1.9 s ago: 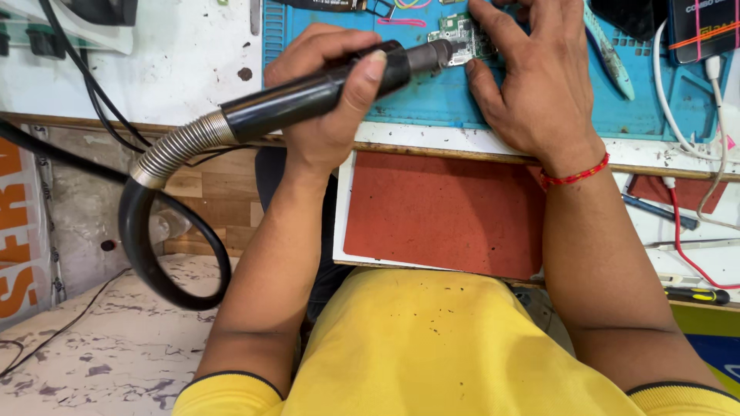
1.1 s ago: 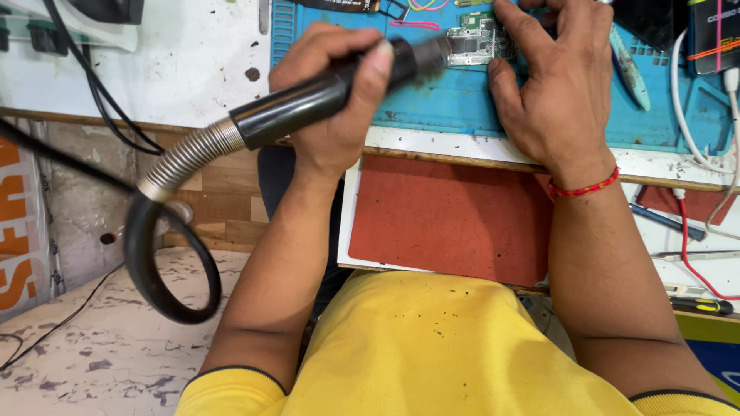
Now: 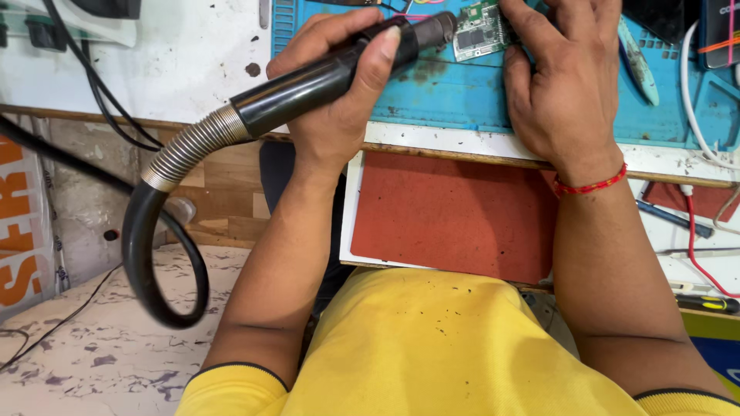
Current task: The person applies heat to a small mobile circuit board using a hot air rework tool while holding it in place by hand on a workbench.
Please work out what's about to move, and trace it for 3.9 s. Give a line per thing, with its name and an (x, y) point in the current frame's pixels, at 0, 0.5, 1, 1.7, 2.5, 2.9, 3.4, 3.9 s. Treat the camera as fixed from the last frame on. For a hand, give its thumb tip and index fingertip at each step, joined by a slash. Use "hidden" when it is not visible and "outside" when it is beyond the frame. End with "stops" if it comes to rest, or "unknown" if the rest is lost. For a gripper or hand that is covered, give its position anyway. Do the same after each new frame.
black hot air rework wand: (324, 81) (329, 96) (330, 97) (315, 89) (318, 87) (325, 99) (320, 92) (310, 87)
small phone circuit board: (484, 32) (480, 31) (477, 31) (483, 26) (482, 26) (478, 30) (479, 37) (464, 53)
left hand: (401, 54)/(383, 24) (399, 59)/(385, 34) (396, 55)/(381, 32) (389, 50)/(372, 36) (390, 51)/(376, 32) (387, 53)/(376, 38) (383, 59)/(371, 43) (374, 55)/(364, 48)
right hand: (525, 57)/(503, 4) (522, 57)/(503, 9) (517, 59)/(502, 11) (517, 51)/(508, 5) (513, 56)/(505, 8) (497, 60)/outside (494, 66)/(498, 8) (491, 76)/(481, 18)

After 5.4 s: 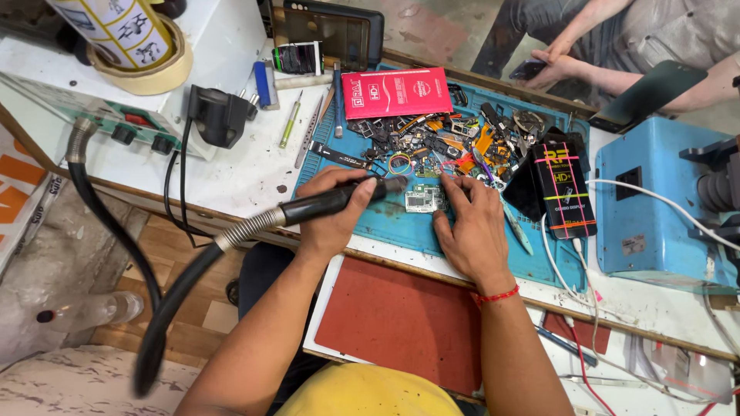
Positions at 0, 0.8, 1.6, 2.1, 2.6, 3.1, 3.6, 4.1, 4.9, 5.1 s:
black hot air rework wand: (333, 200) (342, 211) (351, 206) (345, 198) (340, 201) (339, 211) (327, 208) (327, 205) (336, 209) (335, 211)
small phone circuit board: (427, 199) (430, 194) (431, 192) (423, 193) (425, 193) (426, 191) (424, 201) (423, 215) stops
left hand: (377, 192)/(370, 182) (384, 195)/(375, 188) (395, 197)/(384, 176) (391, 194)/(381, 176) (382, 191)/(376, 180) (374, 189)/(368, 185) (366, 188)/(363, 187) (366, 187)/(363, 185) (373, 190)/(367, 187) (372, 194)/(368, 188)
right hand: (437, 214)/(442, 177) (438, 210)/(440, 175) (437, 207)/(439, 171) (436, 208)/(437, 172) (436, 207)/(438, 173) (433, 209)/(437, 177) (416, 225)/(440, 199) (408, 241)/(437, 202) (429, 233)/(437, 199) (432, 234)/(436, 198)

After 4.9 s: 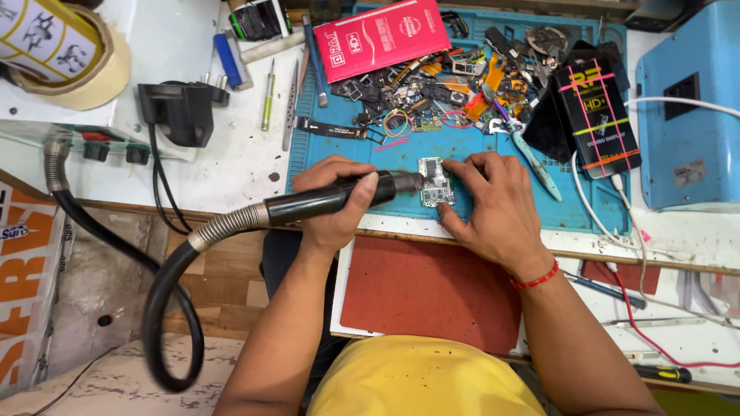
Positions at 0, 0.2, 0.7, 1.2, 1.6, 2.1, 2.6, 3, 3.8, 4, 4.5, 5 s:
left hand: (370, 170)/(363, 166) (369, 175)/(365, 167) (369, 175)/(363, 166) (358, 163)/(355, 157) (366, 173)/(360, 165) (365, 171)/(360, 163) (366, 175)/(361, 164) (367, 179)/(362, 170) (358, 188)/(363, 179) (356, 179)/(357, 174) (363, 178)/(359, 171) (367, 179)/(362, 174)
right hand: (443, 206)/(448, 165) (447, 206)/(448, 163) (449, 206)/(447, 163) (449, 207)/(447, 164) (448, 207)/(447, 164) (447, 209)/(446, 167) (447, 208)/(446, 167) (435, 211)/(451, 163) (464, 192)/(451, 178) (456, 198)/(447, 185) (449, 202)/(448, 164) (451, 201)/(446, 158)

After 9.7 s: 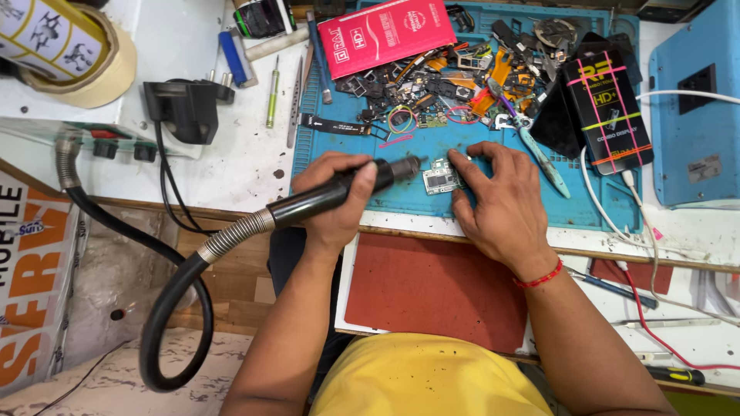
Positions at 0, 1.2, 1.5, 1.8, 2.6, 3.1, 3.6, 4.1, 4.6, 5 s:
black hot air rework wand: (332, 194) (337, 204) (332, 196) (332, 196) (334, 201) (321, 186) stops
left hand: (374, 172)/(368, 163) (377, 181)/(370, 172) (380, 183)/(373, 169) (378, 181)/(372, 168) (374, 176)/(369, 166) (361, 169)/(361, 174) (363, 165)/(366, 166) (346, 162)/(352, 158) (357, 164)/(360, 168) (355, 157)/(360, 160)

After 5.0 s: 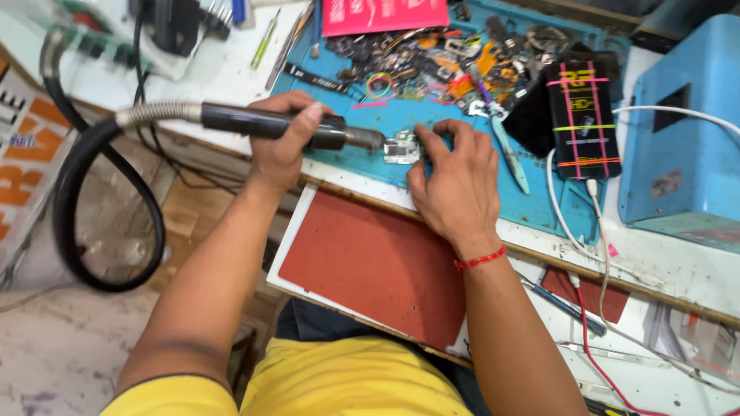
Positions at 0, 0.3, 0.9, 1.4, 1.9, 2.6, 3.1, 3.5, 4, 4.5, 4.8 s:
black hot air rework wand: (280, 127) (276, 124) (282, 145) (277, 127) outside (302, 18) (313, 25) (309, 30) (319, 38) (322, 27) (319, 25)
left hand: (312, 103)/(321, 114) (312, 108)/(320, 116) (325, 126)/(322, 121) (321, 110)/(319, 109) (380, 27)/(388, 30) (362, 63)/(351, 65) (375, 60)/(362, 65) (376, 69)/(364, 71) (370, 79)/(357, 80) (367, 64)/(361, 71) (371, 56)/(361, 68)
right hand: (420, 165)/(419, 127) (411, 169)/(417, 129) (411, 171)/(411, 128) (416, 165)/(421, 125) (406, 170)/(416, 135) (402, 174)/(414, 134) (403, 174)/(413, 132) (403, 171)/(413, 131) stops

